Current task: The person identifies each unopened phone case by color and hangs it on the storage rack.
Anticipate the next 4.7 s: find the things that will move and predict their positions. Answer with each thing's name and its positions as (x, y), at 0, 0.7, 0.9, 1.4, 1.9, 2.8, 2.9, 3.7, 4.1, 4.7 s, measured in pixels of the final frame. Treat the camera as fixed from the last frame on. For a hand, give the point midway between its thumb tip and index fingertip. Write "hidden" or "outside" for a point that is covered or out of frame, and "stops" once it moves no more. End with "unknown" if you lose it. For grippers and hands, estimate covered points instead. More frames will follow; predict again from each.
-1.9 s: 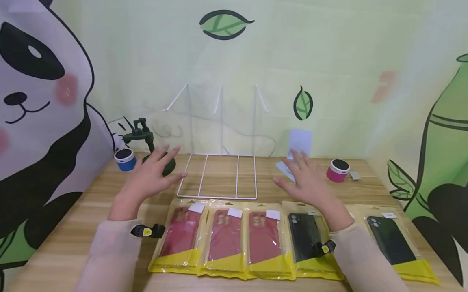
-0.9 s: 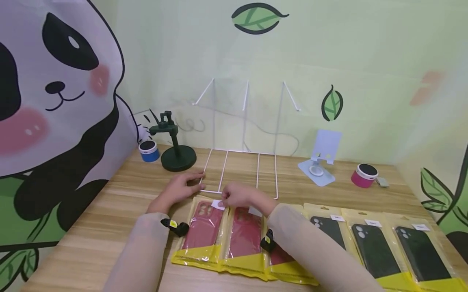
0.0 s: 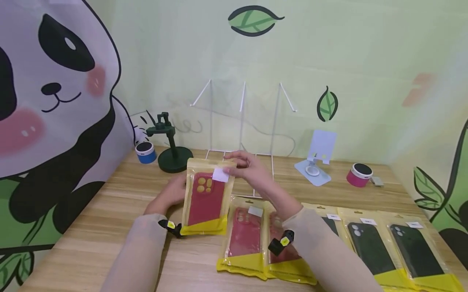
red phone case in yellow pouch: (207, 199) (245, 149) (248, 146) (244, 126) (238, 124) (243, 124) stops
red phone case in yellow pouch: (246, 235) (246, 235) (246, 235) (246, 235) (246, 235) (246, 235) (246, 235) (242, 231) (239, 235) (243, 223)
right hand: (223, 164) (252, 114) (251, 112) (252, 104) (255, 106) (250, 199) (251, 201) (251, 194) (250, 197) (253, 187)

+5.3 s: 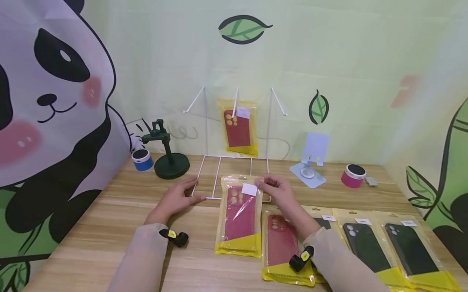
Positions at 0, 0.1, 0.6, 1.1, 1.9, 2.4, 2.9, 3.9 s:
red phone case in yellow pouch: (240, 216) (239, 214) (235, 171) (234, 149) (233, 130) (230, 132) (234, 134) (234, 134)
right hand: (252, 180) (250, 176) (245, 141) (244, 118) (248, 119) (249, 118) (260, 121) (282, 206)

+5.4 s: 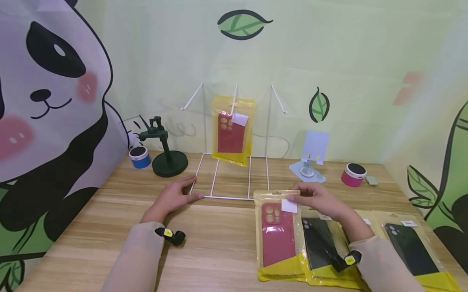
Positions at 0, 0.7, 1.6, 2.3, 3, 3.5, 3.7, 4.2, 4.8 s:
red phone case in yellow pouch: (279, 234) (263, 216) (237, 178) (238, 148) (236, 149) (232, 140) stops
right hand: (283, 195) (274, 186) (250, 148) (244, 119) (241, 118) (242, 121) (242, 120) (242, 120) (269, 146)

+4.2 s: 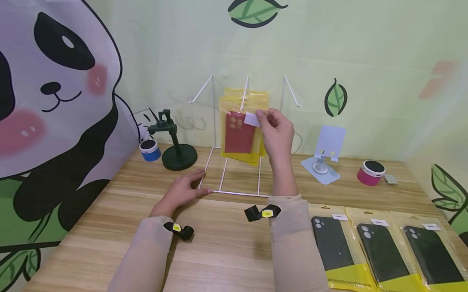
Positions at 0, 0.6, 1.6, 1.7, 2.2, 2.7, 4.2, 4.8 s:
black phone case in yellow pouch: (333, 244) (333, 244) (333, 245) (332, 245) (330, 238) (324, 207) (292, 131) (288, 130)
right hand: (253, 114) (281, 142) (327, 206) (326, 205) (323, 193) (329, 170) (305, 108) (304, 108)

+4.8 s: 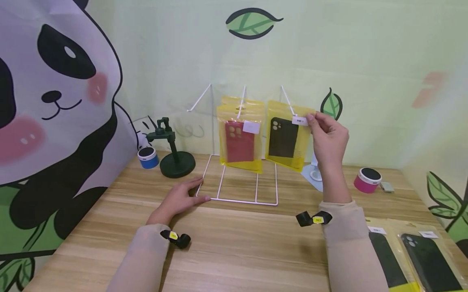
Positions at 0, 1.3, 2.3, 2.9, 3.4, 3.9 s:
black phone case in yellow pouch: (384, 257) (384, 257) (372, 264) (360, 260) (341, 218) (325, 191)
right hand: (300, 116) (331, 149) (350, 221) (344, 214) (344, 185) (330, 155)

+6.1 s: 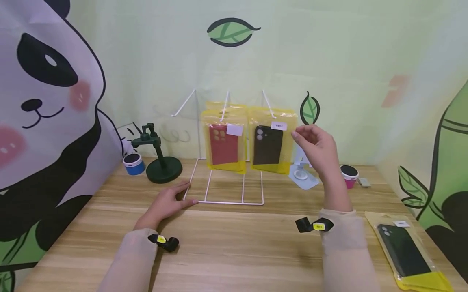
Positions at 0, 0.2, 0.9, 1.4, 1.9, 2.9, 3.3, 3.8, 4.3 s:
black phone case in yellow pouch: (404, 251) (404, 251) (404, 251) (389, 247) (377, 250) (327, 191) (292, 159) (283, 158) hidden
right hand: (286, 133) (290, 140) (350, 202) (363, 217) (357, 226) (322, 177) (289, 143) (276, 140) unknown

